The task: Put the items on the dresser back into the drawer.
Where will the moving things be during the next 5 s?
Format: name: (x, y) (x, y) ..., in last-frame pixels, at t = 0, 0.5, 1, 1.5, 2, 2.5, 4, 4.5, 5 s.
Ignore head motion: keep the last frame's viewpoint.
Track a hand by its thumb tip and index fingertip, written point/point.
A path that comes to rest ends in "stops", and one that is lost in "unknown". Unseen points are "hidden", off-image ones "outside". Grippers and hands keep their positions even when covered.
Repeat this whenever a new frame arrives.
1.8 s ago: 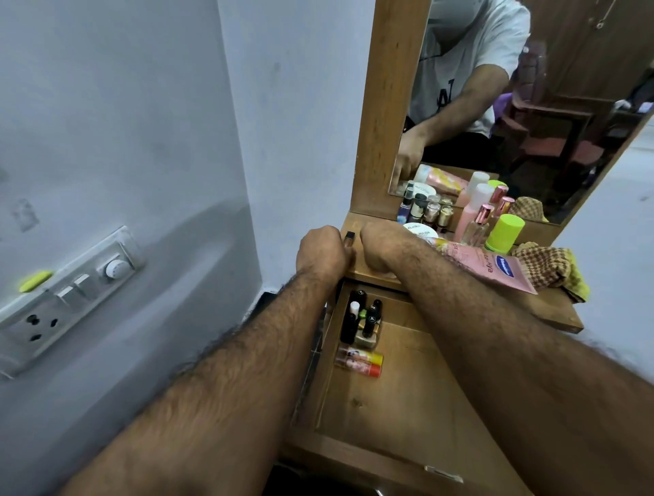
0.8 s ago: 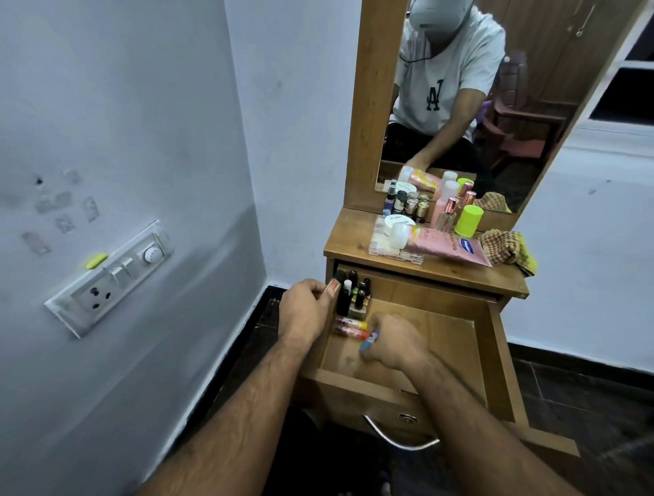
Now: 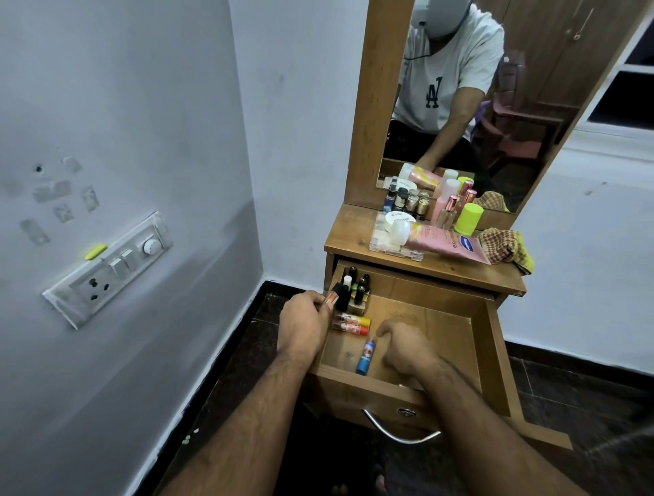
blue-capped lip balm tube: (366, 358) (347, 360) (371, 355) (353, 337) (360, 335) stops
small black-capped cosmetic bottle: (332, 298) (329, 296) (329, 298) (335, 299) (345, 311) (346, 347) (377, 343) (382, 332) (372, 326)
left hand: (328, 297)/(323, 295) (324, 295)/(321, 296) (324, 296)/(320, 296) (325, 302)/(324, 299) (338, 311)/(337, 306) (340, 322)/(347, 314) (352, 334)/(352, 328) stops
right hand: (383, 354)/(373, 331) (344, 353)/(364, 345) (369, 349)/(368, 343) (366, 336)/(367, 330) (368, 324)/(370, 325) (357, 356)/(360, 351) (389, 350)/(389, 344) (383, 337)/(387, 335) (367, 334)/(376, 329)

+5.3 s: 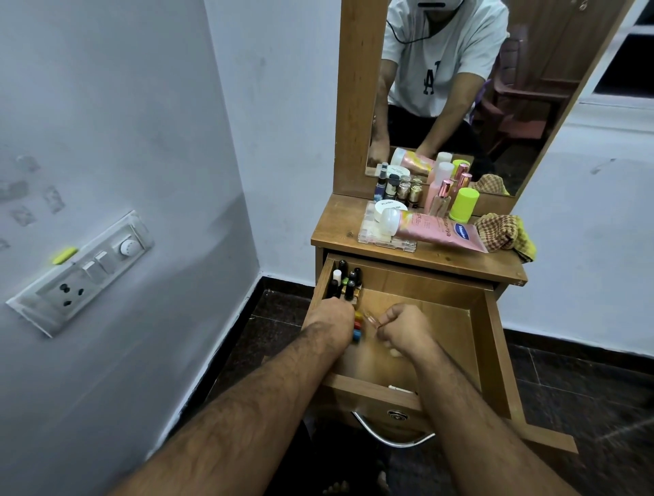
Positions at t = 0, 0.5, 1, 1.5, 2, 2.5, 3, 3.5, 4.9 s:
small black-capped cosmetic bottle: (372, 320) (358, 350) (342, 339) stops
pink Vaseline lotion tube: (433, 228) (433, 228) (433, 228) (433, 228) (433, 228) (433, 228) (433, 228) (433, 228) (408, 225)
left hand: (344, 335)/(342, 321) (349, 334)/(341, 318) (330, 291)/(336, 290) (313, 292)/(323, 289) (315, 290)/(322, 287) (316, 291)/(322, 288) (318, 291)/(323, 287) (360, 283)/(361, 274) (375, 212)/(373, 201)
right hand: (378, 335)/(379, 329) (364, 355)/(366, 344) (351, 340)/(358, 331) (344, 338)/(356, 335) (344, 335)/(358, 337) (356, 328)/(360, 326) (366, 319)/(369, 324) (422, 293)/(423, 301) (410, 223)/(416, 196)

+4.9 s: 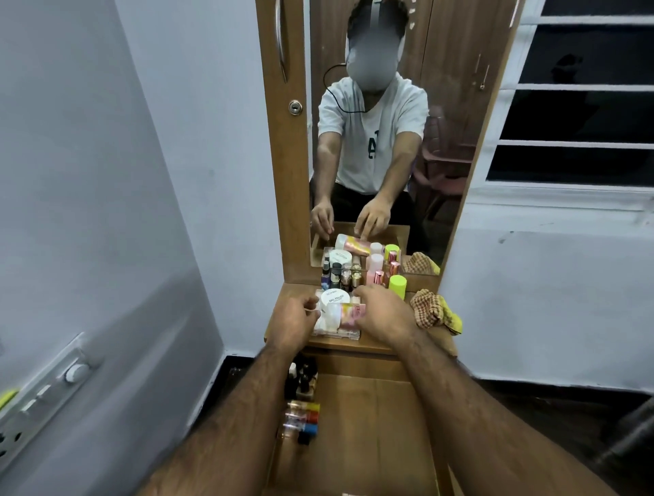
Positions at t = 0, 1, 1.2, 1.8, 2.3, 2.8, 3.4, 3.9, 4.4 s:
pink Vaseline lotion tube: (349, 316) (355, 317) (355, 317) (398, 424) (415, 435) (416, 436) (417, 438) (416, 440) (419, 444)
left hand: (319, 309)/(317, 297) (333, 319)/(330, 308) (330, 319)/(325, 311) (384, 396)/(377, 383) (405, 403)/(398, 396) (403, 406)/(397, 405) (403, 402)/(401, 417) (404, 407)/(399, 418) (394, 403)/(391, 403)
right hand: (349, 318)/(353, 290) (347, 323)/(353, 304) (350, 329)/(356, 302) (385, 401)/(399, 383) (442, 398)/(440, 387) (431, 408)/(433, 391) (431, 407)/(432, 394) (430, 406)/(434, 393) (429, 400)/(430, 388)

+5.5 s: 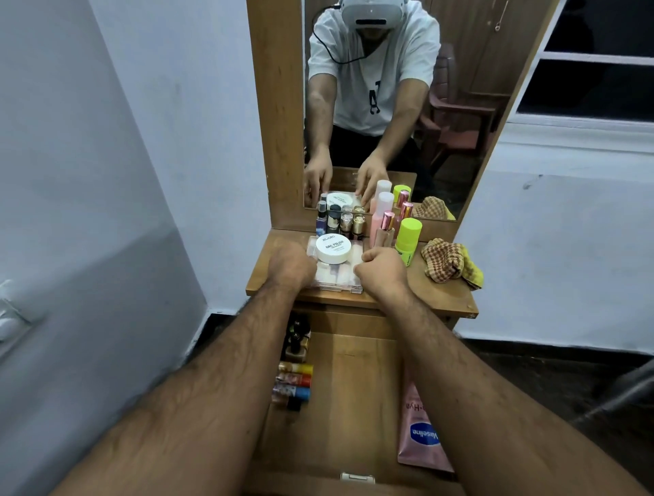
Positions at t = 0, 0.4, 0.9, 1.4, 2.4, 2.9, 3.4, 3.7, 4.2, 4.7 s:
clear plastic box with round white jar on top: (334, 263) (335, 267) (337, 286) (340, 351) (349, 376) (350, 374) (346, 372) (343, 371) stops
left hand: (314, 256)/(306, 260) (310, 267)/(304, 264) (312, 282)/(299, 276) (312, 351)/(303, 344) (317, 382)/(317, 362) (327, 383)/(331, 362) (303, 408)/(289, 395) (305, 409)/(291, 397) (316, 408)/(299, 397) (320, 405)/(310, 397)
right hand: (363, 272)/(358, 266) (360, 281)/(362, 264) (364, 306)/(370, 283) (375, 378)/(372, 349) (375, 395)/(372, 378) (372, 390)/(371, 383) (375, 386)/(375, 361) (373, 386)/(372, 359) (369, 392)/(373, 355) (364, 390)/(363, 363)

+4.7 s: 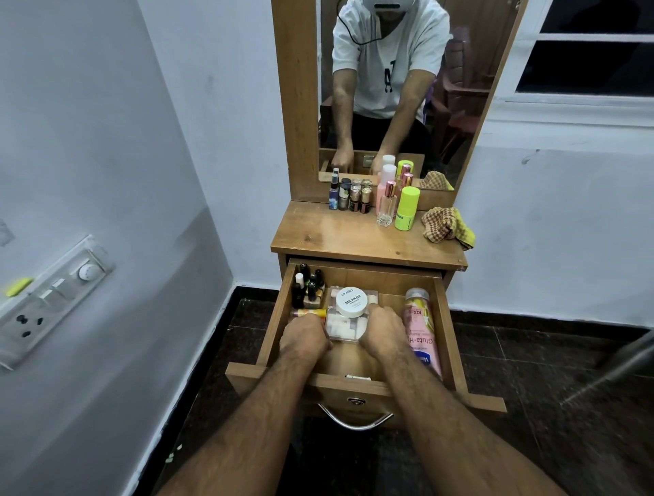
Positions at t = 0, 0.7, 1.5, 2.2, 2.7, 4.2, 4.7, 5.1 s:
neon green roll-on bottle: (407, 208) (407, 208) (407, 208) (407, 208) (405, 208) (389, 287) stops
clear perfume bottle with metallic pink cap: (386, 205) (386, 205) (386, 205) (387, 206) (387, 207) (367, 288) (385, 308) (383, 317)
left hand: (332, 339)/(324, 335) (332, 332)/(328, 327) (343, 228)/(339, 221) (386, 216)/(378, 200) (391, 209)/(381, 203) (365, 294)/(360, 284) (382, 315)/(387, 311) (380, 326)/(383, 319)
right hand: (369, 330)/(369, 311) (366, 329)/(370, 308) (368, 228)/(377, 214) (404, 213)/(420, 199) (397, 213)/(412, 207) (387, 293)/(395, 291) (394, 307)/(391, 309) (381, 327)/(386, 316)

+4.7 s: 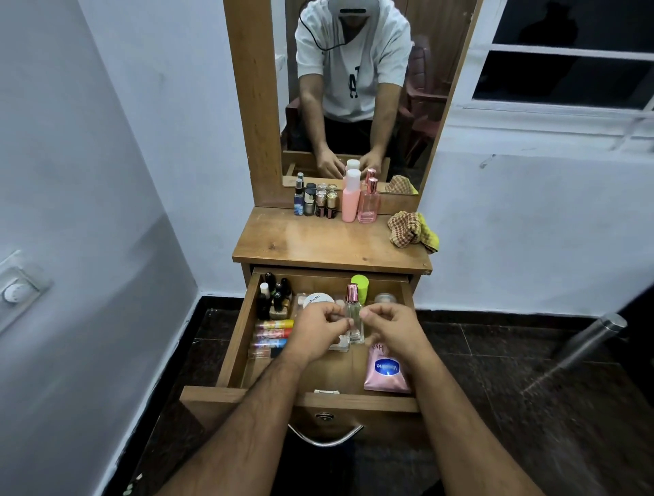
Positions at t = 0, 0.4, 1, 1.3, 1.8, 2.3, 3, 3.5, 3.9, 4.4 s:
clear perfume bottle with metallic pink cap: (354, 315) (352, 326) (287, 353) (279, 371) (273, 370) (273, 363) (286, 362) stops
pink bottle with white cap: (350, 196) (350, 196) (350, 196) (350, 196) (350, 196) (350, 196) (350, 196) (352, 196) (354, 198) (323, 221)
pink perfume bottle with metallic pink cap: (369, 202) (369, 202) (369, 202) (369, 202) (369, 202) (369, 202) (369, 202) (369, 203) (368, 206) (345, 233)
left hand: (350, 324)/(355, 319) (348, 335)/(351, 328) (251, 315)/(252, 309) (236, 322)/(238, 318) (240, 327)/(241, 321) (237, 326)/(239, 319) (281, 257)/(277, 248) (350, 191)/(344, 176) (358, 193)/(350, 186) (330, 219)/(324, 208)
right hand: (362, 315)/(359, 317) (349, 336)/(354, 324) (290, 361)/(290, 354) (285, 369)/(285, 370) (285, 355)/(284, 359) (284, 363)/(289, 347) (320, 232)/(328, 229) (367, 204)/(383, 188) (367, 209)/(377, 199) (340, 240)/(346, 222)

